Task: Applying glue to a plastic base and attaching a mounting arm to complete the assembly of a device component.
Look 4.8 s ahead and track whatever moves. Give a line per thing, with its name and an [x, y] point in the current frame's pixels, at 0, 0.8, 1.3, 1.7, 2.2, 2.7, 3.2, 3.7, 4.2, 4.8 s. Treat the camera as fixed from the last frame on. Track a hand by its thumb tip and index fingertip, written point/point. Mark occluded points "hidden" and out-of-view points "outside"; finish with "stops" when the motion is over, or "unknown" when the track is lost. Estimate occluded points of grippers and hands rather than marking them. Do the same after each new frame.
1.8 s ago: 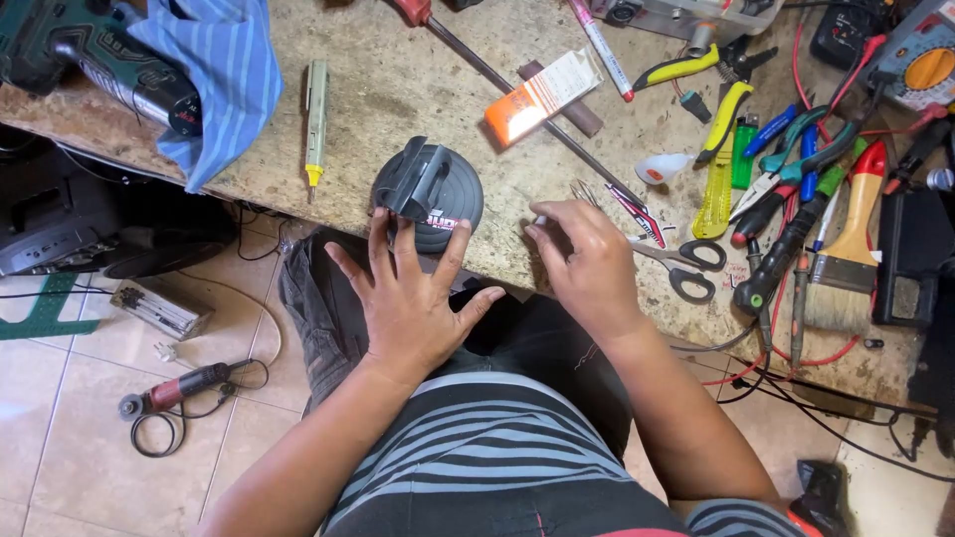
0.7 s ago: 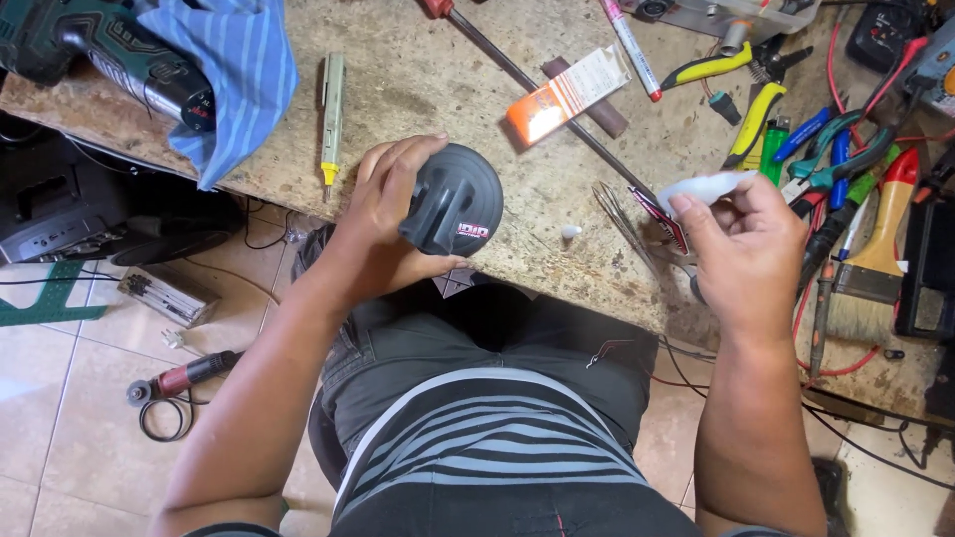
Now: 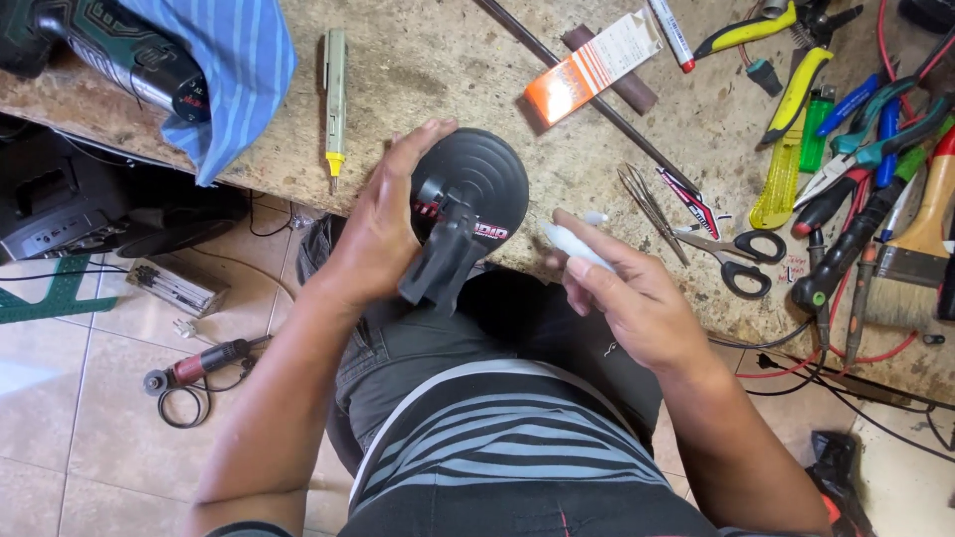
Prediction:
black microphone stand with round base: [458, 218] [456, 255] [479, 273] [483, 280] [482, 273] stops
small white glue bottle: [575, 248] [553, 269] [563, 295] [545, 297] [534, 293] [535, 293] [534, 292] [538, 289] [534, 289] [545, 286]
left hand: [462, 227]/[436, 128] [450, 244]/[460, 173] [462, 259]/[439, 232] [446, 267]/[446, 245] [457, 268]/[446, 237] [457, 266]/[446, 238] [451, 258]/[446, 233] [453, 259]/[446, 233] stops
right hand: [577, 266]/[562, 219] [538, 276]/[539, 253] [550, 301]/[557, 280] [543, 302]/[546, 278] [532, 303]/[536, 282] [531, 304]/[537, 281] [533, 302]/[537, 278] [536, 302]/[541, 277] [534, 302]/[536, 276] [545, 299]/[548, 270]

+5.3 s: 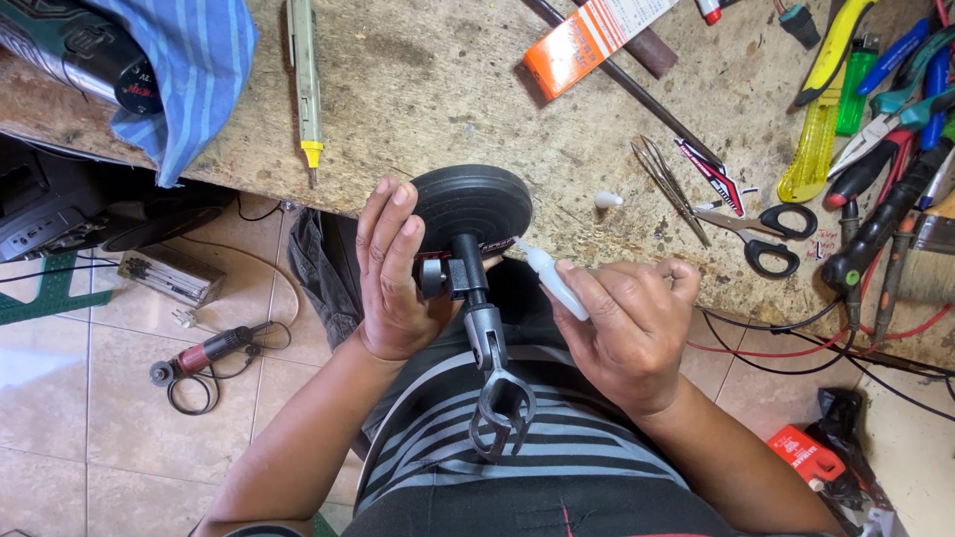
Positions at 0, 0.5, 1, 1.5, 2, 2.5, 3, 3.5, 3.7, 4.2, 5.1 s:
black microphone stand with round base: [467, 263] [446, 227] [445, 235] [444, 233] [445, 199] [443, 188] [443, 188] [443, 188] [443, 188] [444, 187] [442, 180]
small white glue bottle: [555, 283] [592, 279] [545, 256] [546, 254] [587, 279] [679, 269] [680, 268] [730, 235] [779, 160] [753, 95] [743, 111]
left hand: [453, 249]/[421, 217] [427, 204]/[389, 152] [472, 224]/[393, 156] [493, 254]/[395, 164] [487, 255]/[392, 143] [507, 264]/[461, 223] [524, 259]/[494, 208] [542, 289]/[527, 233] [492, 270]/[455, 249] [471, 187]/[362, 179] [478, 197]/[373, 166]
right hand: [557, 291]/[562, 265] [577, 283]/[594, 262] [535, 263]/[543, 246] [537, 257]/[545, 242] [572, 281]/[588, 263] [666, 277]/[696, 256] [665, 279]/[696, 256] [720, 246]/[748, 228] [758, 173]/[831, 159] [727, 109]/[814, 71] [713, 137]/[846, 63]

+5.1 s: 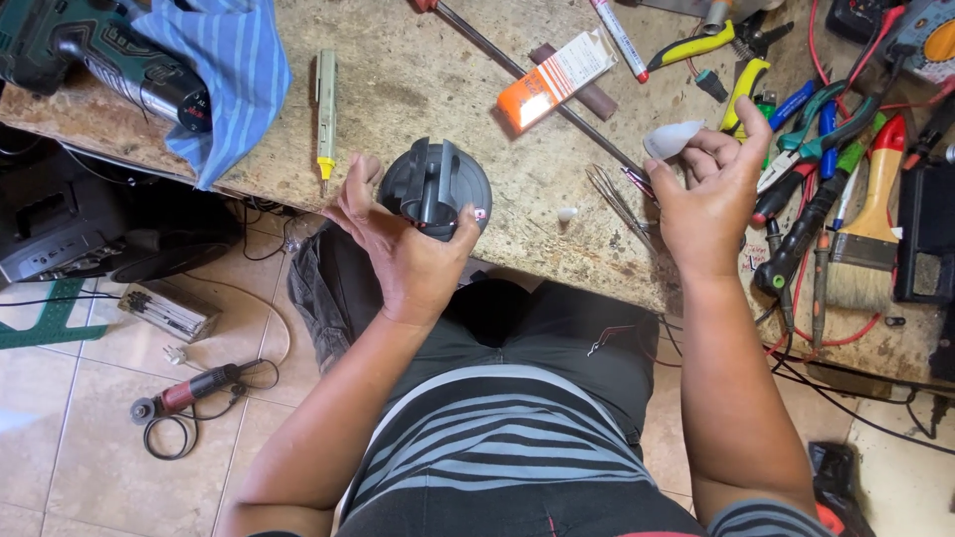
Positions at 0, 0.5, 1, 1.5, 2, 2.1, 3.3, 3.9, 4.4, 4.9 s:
left hand: [464, 205]/[379, 170] [467, 214]/[364, 170] [434, 224]/[343, 177] [395, 247]/[378, 225] [425, 263]/[428, 224] [424, 261]/[432, 218] [430, 262]/[432, 215] [433, 262]/[430, 221] [461, 258]/[364, 190] [471, 251]/[370, 158]
right hand: [651, 162]/[737, 103] [505, 277]/[495, 230] [504, 271]/[487, 222] [509, 268]/[489, 227] [468, 274]/[440, 224] [465, 270]/[439, 215] [468, 276]/[453, 215] [487, 275]/[481, 217] [459, 229]/[468, 186] [407, 202]/[430, 185]

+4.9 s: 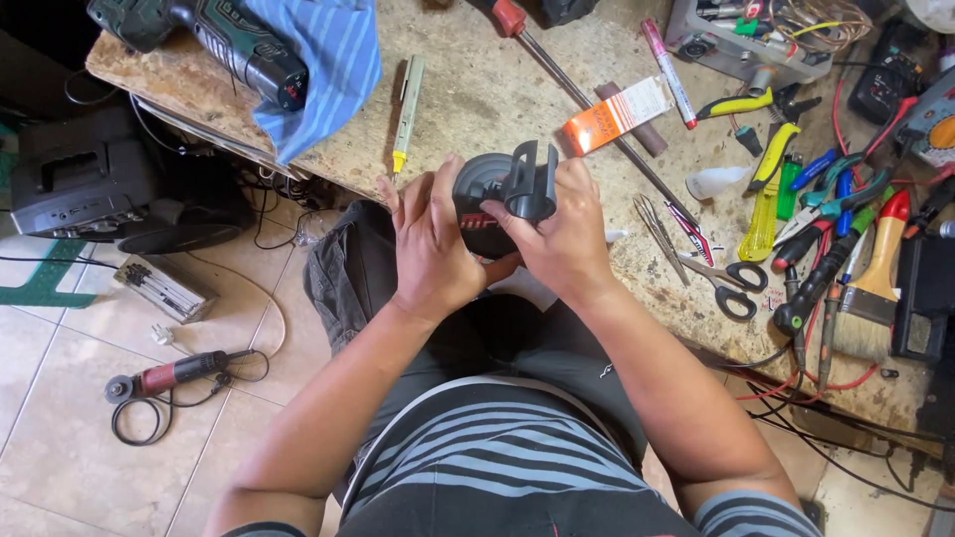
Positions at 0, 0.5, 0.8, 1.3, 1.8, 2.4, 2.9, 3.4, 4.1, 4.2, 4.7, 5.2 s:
black microphone stand with round base: [500, 198] [504, 196] [505, 200] [501, 195] [517, 188] [507, 191] [515, 185] [526, 185] [528, 183] [528, 183] [527, 183] [531, 194]
small white glue bottle: [712, 182] [712, 182] [712, 182] [716, 181] [714, 179] [676, 250] [626, 237] [574, 224] [566, 222] [566, 222] [566, 222] [682, 230]
left hand: [523, 258]/[455, 157] [517, 255]/[454, 156] [505, 219]/[507, 168] [507, 208]/[512, 185] [541, 202]/[542, 180] [547, 209]/[499, 133] [544, 168]/[531, 164] [553, 173]/[533, 171] [552, 167]/[537, 159] [553, 167]/[537, 161] [551, 172]/[535, 165] [558, 189]/[538, 179]
right hand: [483, 202]/[504, 190] [499, 218]/[530, 189] [567, 298]/[567, 289] [699, 210]/[741, 178] [698, 192]/[717, 186] [652, 259]/[671, 250] [621, 250]/[627, 231] [581, 233]/[582, 216] [577, 229]/[575, 216] [577, 230]/[574, 217] [577, 230]/[574, 219] [674, 249]/[689, 228]

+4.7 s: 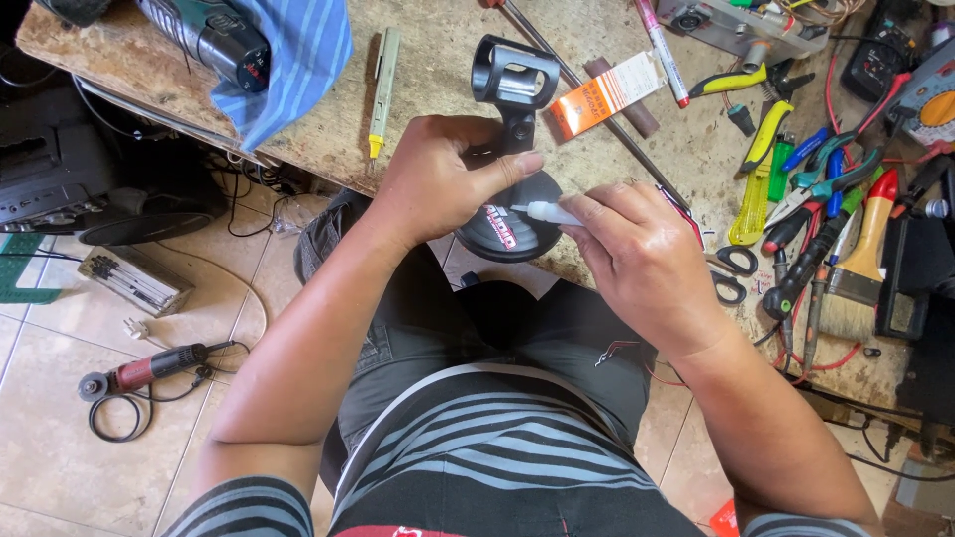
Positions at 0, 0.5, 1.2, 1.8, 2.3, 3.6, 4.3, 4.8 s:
black microphone stand with round base: [512, 169] [517, 179] [511, 158] [494, 165] [488, 160] [496, 159] [499, 144] [568, 145]
small white glue bottle: [554, 213] [674, 217] [711, 147] [705, 148] stops
small white glue cap: [606, 221] [606, 221] [606, 221] [606, 221] [598, 219] [725, 138] [744, 131] [747, 136]
left hand: [537, 158]/[520, 150] [545, 177]/[523, 166] [537, 158]/[532, 112] [507, 235]/[449, 111] [513, 223]/[429, 109] [520, 232]/[442, 114] [522, 226]/[435, 107] [591, 276]/[512, 93]
right hand: [565, 220]/[561, 208] [664, 237]/[680, 213] [683, 151]/[696, 145] [700, 206]/[749, 168] [590, 222]/[595, 211] [702, 142]/[711, 134] [683, 166]/[714, 148] [647, 217]/[611, 191]

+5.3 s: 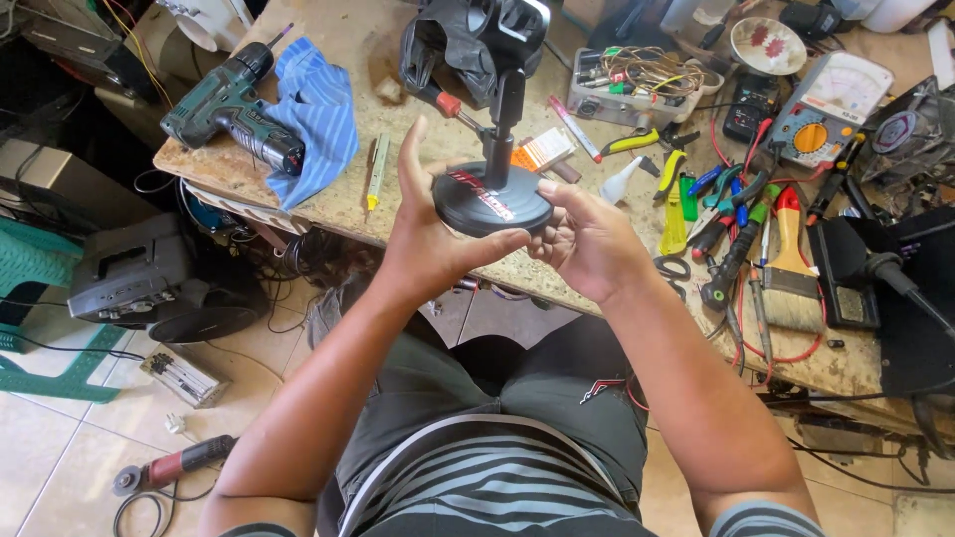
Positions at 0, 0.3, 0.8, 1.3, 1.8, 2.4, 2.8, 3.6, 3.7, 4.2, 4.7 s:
black microphone stand with round base: [497, 164] [481, 184] [489, 205] [512, 219] [493, 215] [460, 205] [456, 203] [457, 206] [457, 207] [465, 198] [470, 191]
left hand: [529, 238]/[420, 116] [517, 255]/[415, 168] [529, 277]/[394, 195] [537, 276]/[440, 202] [524, 262]/[432, 208] [454, 256]/[437, 234] [454, 267]/[448, 229] [457, 247]/[416, 209] [463, 247]/[411, 206] [458, 234]/[421, 182] [477, 180]/[463, 163]
right hand: [545, 188]/[535, 196] [527, 207]/[515, 222] [532, 208]/[526, 192] [510, 209]/[514, 200] [471, 206]/[478, 196] [452, 207]/[454, 192] [485, 219]/[490, 204] [471, 245]/[497, 218] [470, 249]/[495, 220] [492, 234]/[515, 205] [521, 255]/[533, 238]

